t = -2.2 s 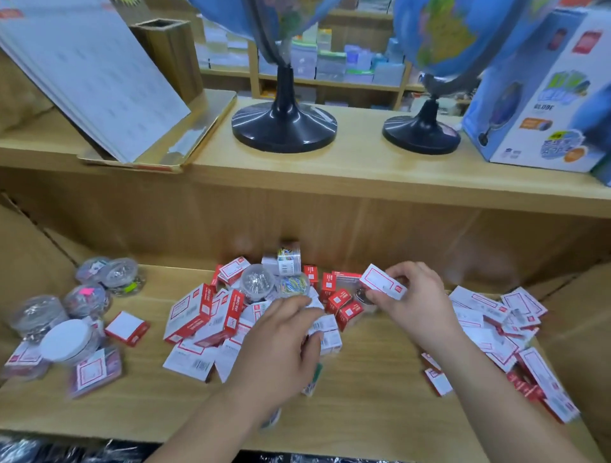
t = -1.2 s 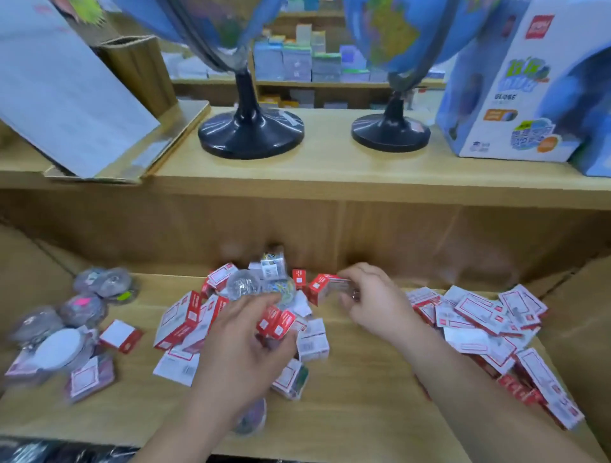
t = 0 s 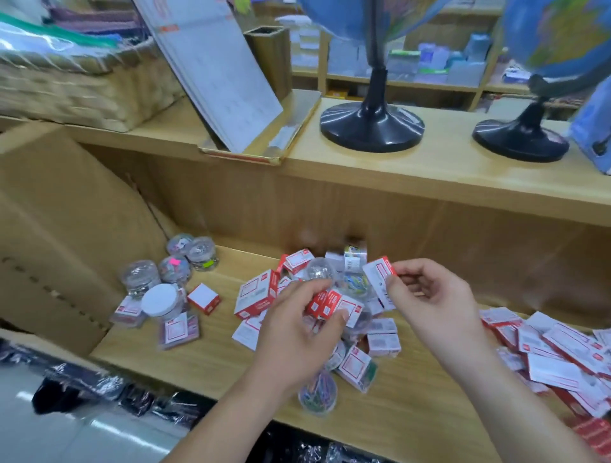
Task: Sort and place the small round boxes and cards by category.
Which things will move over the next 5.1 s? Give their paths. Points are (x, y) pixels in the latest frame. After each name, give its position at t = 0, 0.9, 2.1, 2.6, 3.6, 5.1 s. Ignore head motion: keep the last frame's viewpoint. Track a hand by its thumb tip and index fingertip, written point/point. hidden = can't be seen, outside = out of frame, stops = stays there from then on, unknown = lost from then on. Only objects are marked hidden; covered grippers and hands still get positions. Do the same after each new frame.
pair of small red boxes: (334, 306) (221, 272) stops
slim red and white staple box: (380, 281) (359, 280) (487, 305) stops
small red and white labelled box: hidden hidden (379, 291) (378, 297) hidden (239, 258)
large red and white box: (256, 293) (256, 293) (256, 293) (256, 293) (256, 293) (422, 349)
large red and white box: (281, 301) (281, 301) (281, 301) (281, 301) (281, 301) (476, 336)
left hand: (342, 311)/(333, 283) (308, 285)/(311, 265) (352, 327)/(356, 319) (309, 358)/(300, 329) (199, 352)/(193, 330) (454, 390)/(429, 334)
right hand: (388, 278)/(388, 273) (358, 285)/(357, 278) (388, 294)/(383, 275) (384, 295)/(395, 294) (295, 327)/(295, 314) (466, 364)/(482, 337)

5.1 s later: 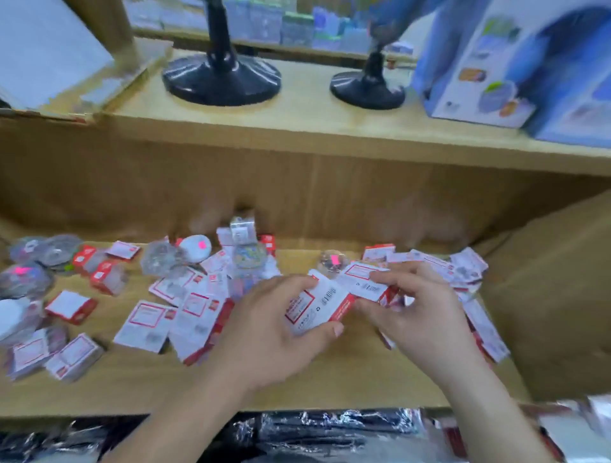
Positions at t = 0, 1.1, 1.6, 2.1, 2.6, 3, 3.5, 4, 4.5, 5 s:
large red and white box: (317, 303) (377, 285) stops
large red and white box: (366, 281) (455, 259) stops
large white and red barcode box: (199, 322) (199, 322) (211, 316) (210, 314) (227, 324) (345, 348) (391, 349) (385, 358) (420, 359) (420, 359)
pair of small white barcode boxes: (289, 296) (289, 296) (289, 296) (289, 296) (289, 296) (289, 296) (303, 299) (310, 308) (295, 315) (96, 316)
left hand: (340, 332)/(319, 287) (349, 353)/(355, 347) (200, 341)/(178, 317) (212, 334)/(185, 305) (225, 361)/(198, 319) (334, 393)/(326, 346) (285, 324)/(279, 300) (295, 326)/(305, 305) (293, 327)/(293, 292) (95, 327)/(89, 299)
right hand: (352, 306)/(366, 280) (371, 313)/(365, 307) (253, 322)/(249, 306) (266, 316)/(276, 291) (280, 303)/(286, 285) (350, 342)/(353, 336) (373, 376)/(380, 357) (381, 392)/(372, 371) (329, 330)/(334, 310) (149, 317)/(161, 285)

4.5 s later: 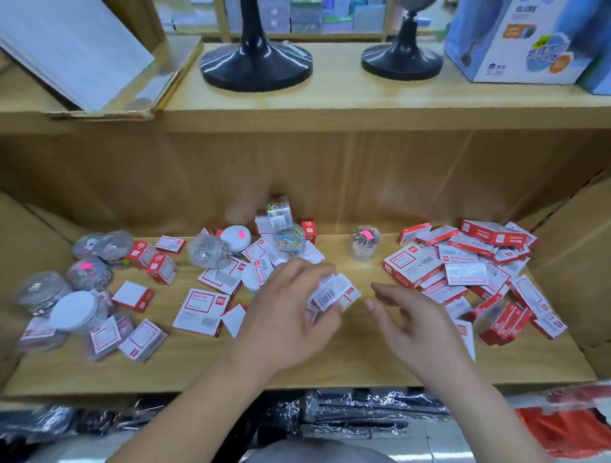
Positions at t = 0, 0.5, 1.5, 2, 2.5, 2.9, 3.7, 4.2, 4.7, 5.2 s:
pair of small white barcode boxes: (334, 293) (151, 304) (158, 291) stops
round clear tub of coloured paper clips: (270, 352) (270, 352) (271, 348) (265, 341) (272, 348) (276, 346) (22, 331) (60, 254) stops
round clear tub of pastel paper clips: (290, 270) (290, 270) (316, 285) (350, 301) (340, 308) (343, 308) (115, 264) (104, 230) stops
left hand: (334, 305)/(331, 271) (151, 314)/(141, 290) (271, 378)/(258, 327) (273, 364)/(261, 322) (282, 372)/(265, 344) (287, 368)/(267, 347) (14, 344)/outside (56, 266)/(39, 247) (85, 290)/(84, 270) (211, 335)/(196, 326)
right hand: (368, 306)/(370, 288) (199, 301)/(205, 272) (308, 308)/(317, 281) (331, 317)/(343, 288) (337, 334)/(349, 303) (332, 332)/(342, 301) (90, 291)/(86, 261) (90, 244)/(100, 222) (157, 271)/(156, 259) (242, 304)/(238, 292)

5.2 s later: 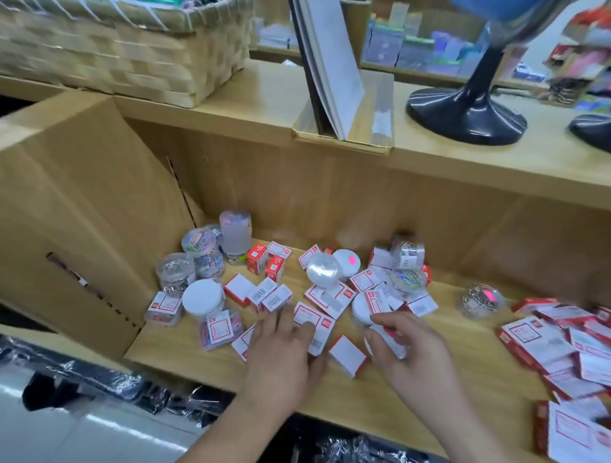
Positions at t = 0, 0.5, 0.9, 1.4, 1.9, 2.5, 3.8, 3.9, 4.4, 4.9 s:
large white and red barcode box: (576, 434) (576, 434) (576, 434) (576, 434) (576, 434) (576, 434) (595, 441) (597, 441) (591, 441) (591, 441)
large white and red barcode box: (313, 327) (281, 316) (262, 329) (199, 325) (223, 309) (465, 364) outside outside outside outside
round clear jar of silver pins: (324, 269) (322, 270) (308, 262) (239, 213) (234, 206) stops
left hand: (323, 359)/(305, 344) (298, 346)/(272, 319) (281, 356)/(252, 324) (225, 350)/(175, 308) (244, 349)/(200, 295) (366, 370)/(352, 346) outside/(574, 416) outside/(572, 413) (536, 414)/(521, 379) (510, 400)/(489, 364)
right hand: (369, 340)/(368, 326) (312, 287)/(313, 255) (301, 242)/(306, 244) (218, 222)/(237, 193) (234, 259)/(239, 261) (477, 367)/(493, 355) outside outside (525, 354)/(544, 339) (519, 357)/(551, 339)

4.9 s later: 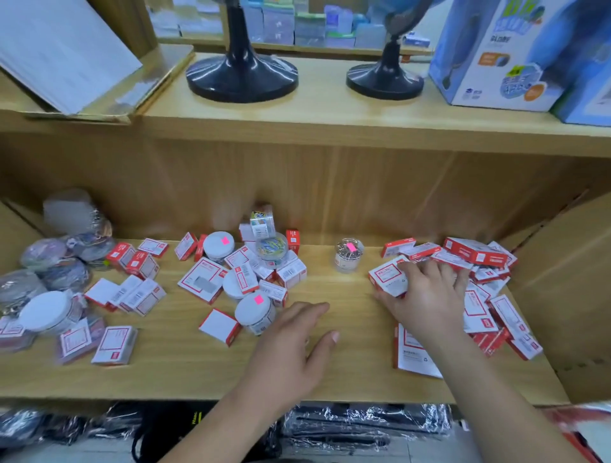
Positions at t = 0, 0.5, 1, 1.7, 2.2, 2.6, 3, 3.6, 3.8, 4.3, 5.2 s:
pair of small red boxes: (133, 260) (133, 260) (133, 260) (133, 260) (133, 260) (133, 260) (133, 260) (133, 260) (128, 252) (163, 268) (167, 284)
pair of small white barcode boxes: (137, 295) (137, 295) (137, 295) (137, 295) (137, 295) (137, 295) (137, 295) (137, 295) (146, 287) (155, 298) (173, 320)
white-lidded round jar with pink sticker: (255, 312) (257, 310) (205, 325) (155, 352) (28, 297) stops
clear square box of coloured pins: (287, 335) (289, 334) (288, 332) (213, 309) (86, 269) (3, 239) (31, 237) (123, 267) (149, 250) (178, 241) (149, 235)
left hand: (336, 334)/(329, 307) (264, 328)/(244, 318) (220, 344)/(195, 315) (163, 369)/(144, 335) (36, 311)/(8, 292) outside outside (94, 326)/(100, 309) (143, 299)/(122, 253) (166, 276)/(171, 254) (117, 284)/(126, 273)
right hand: (376, 295)/(403, 273) (262, 358)/(278, 317) (260, 357)/(271, 324) (187, 332)/(197, 299) (59, 288)/(58, 261) outside outside/(15, 229) (100, 275)/(112, 253) (127, 253)/(138, 239) (167, 244)/(170, 238) (126, 242)/(141, 232)

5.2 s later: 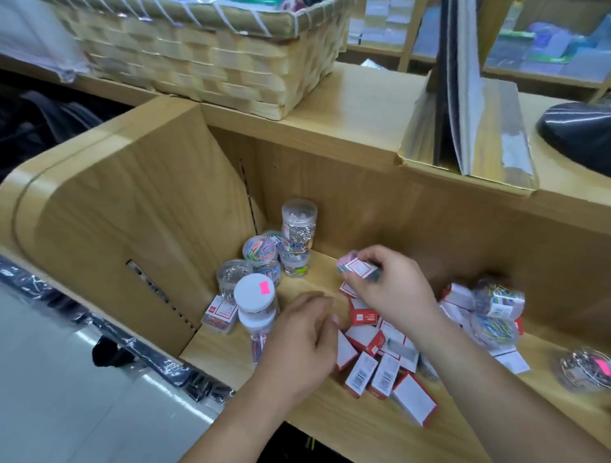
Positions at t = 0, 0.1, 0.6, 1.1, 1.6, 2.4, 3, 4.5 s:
small red and white labelled box: (349, 288) (349, 288) (349, 288) (358, 289) (361, 337) (333, 314) (326, 314) outside
clear square box of coloured pins: (358, 267) (336, 271) (312, 285) (312, 285) (312, 285) (312, 285) (312, 285) hidden
clear barcoded jar of coloured pins: (498, 301) (498, 301) (498, 301) (498, 301) (467, 289) (330, 264) (330, 264) hidden
small red box with white label: (375, 284) (375, 284) (375, 284) (375, 284) (375, 284) (375, 284) (358, 288) outside
left hand: (333, 317)/(336, 303) (313, 327)/(319, 315) (335, 327)/(349, 316) (345, 292)/(358, 284) (352, 347)/(356, 328) (340, 321)/(335, 301) (333, 325)/(326, 302) outside
right hand: (345, 272)/(355, 263) (323, 270)/(340, 270) (381, 301)/(375, 300) (445, 325)/(445, 315) (440, 292)/(461, 292) (385, 302)/(381, 288) (368, 293)/(361, 284) outside

